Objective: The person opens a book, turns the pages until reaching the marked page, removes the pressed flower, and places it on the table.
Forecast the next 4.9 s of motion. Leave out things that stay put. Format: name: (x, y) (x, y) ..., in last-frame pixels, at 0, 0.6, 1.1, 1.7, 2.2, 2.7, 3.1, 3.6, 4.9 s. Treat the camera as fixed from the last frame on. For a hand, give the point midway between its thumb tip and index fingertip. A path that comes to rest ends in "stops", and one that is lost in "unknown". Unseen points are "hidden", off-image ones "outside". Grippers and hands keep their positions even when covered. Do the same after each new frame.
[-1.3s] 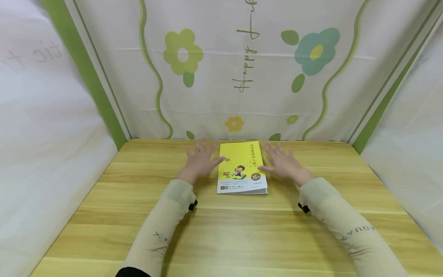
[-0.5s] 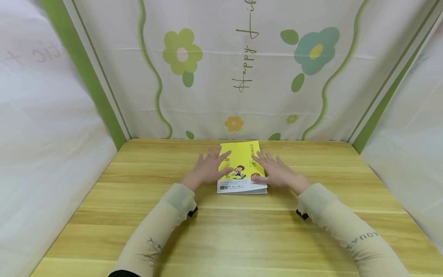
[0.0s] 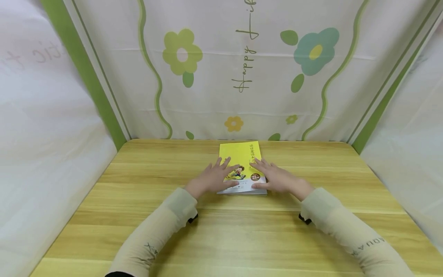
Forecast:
left hand: (240, 175) (242, 182) (242, 186) (244, 187) (243, 184) (243, 177) (245, 174) (243, 167) (206, 156)
right hand: (251, 176) (254, 187) (254, 185) (253, 181) (252, 178) (262, 168) (253, 185) (253, 190) (254, 190)

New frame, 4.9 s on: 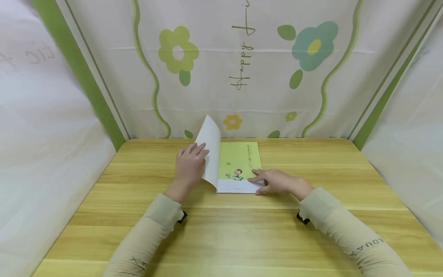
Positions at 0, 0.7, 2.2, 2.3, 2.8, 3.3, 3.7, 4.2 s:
yellow children's book: (230, 165) (223, 164) stops
left hand: (204, 155) (215, 166) unknown
right hand: (253, 189) (252, 189) (254, 185) (254, 185) (256, 181) (260, 185) (258, 182) (256, 169)

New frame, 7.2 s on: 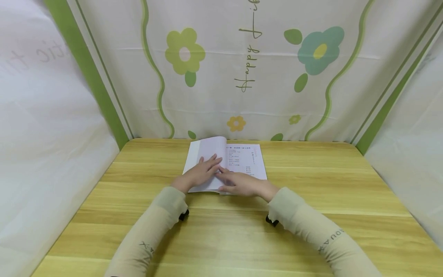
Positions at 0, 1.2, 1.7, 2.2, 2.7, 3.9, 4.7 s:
right hand: (216, 183) (258, 188) (261, 183) (256, 173) (254, 156) (229, 170) (217, 180)

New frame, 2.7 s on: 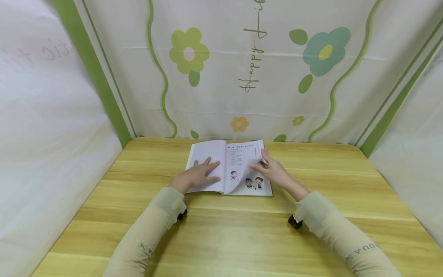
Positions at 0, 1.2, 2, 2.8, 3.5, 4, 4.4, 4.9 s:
right hand: (257, 157) (231, 171) (220, 181) (220, 190) (242, 192) (255, 191) (258, 190) (265, 183)

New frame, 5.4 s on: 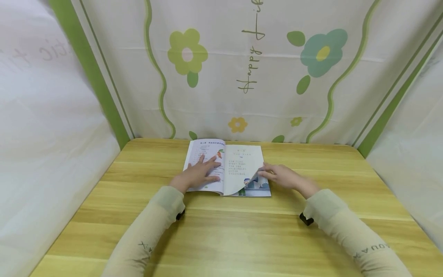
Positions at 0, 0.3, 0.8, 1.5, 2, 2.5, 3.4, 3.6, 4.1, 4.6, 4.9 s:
right hand: (259, 172) (257, 162) (252, 158) (234, 167) (231, 174) (225, 176) (217, 190) (227, 183) (245, 190) (253, 190) (256, 189)

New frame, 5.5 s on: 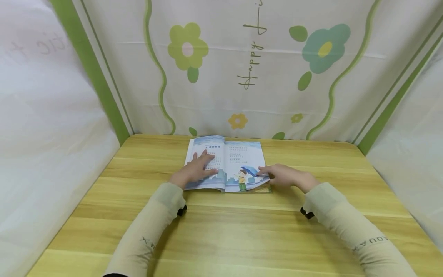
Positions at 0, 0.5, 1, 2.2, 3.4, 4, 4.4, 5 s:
right hand: (262, 180) (257, 177) (254, 160) (232, 166) (215, 178) (230, 174) (249, 185) (256, 185)

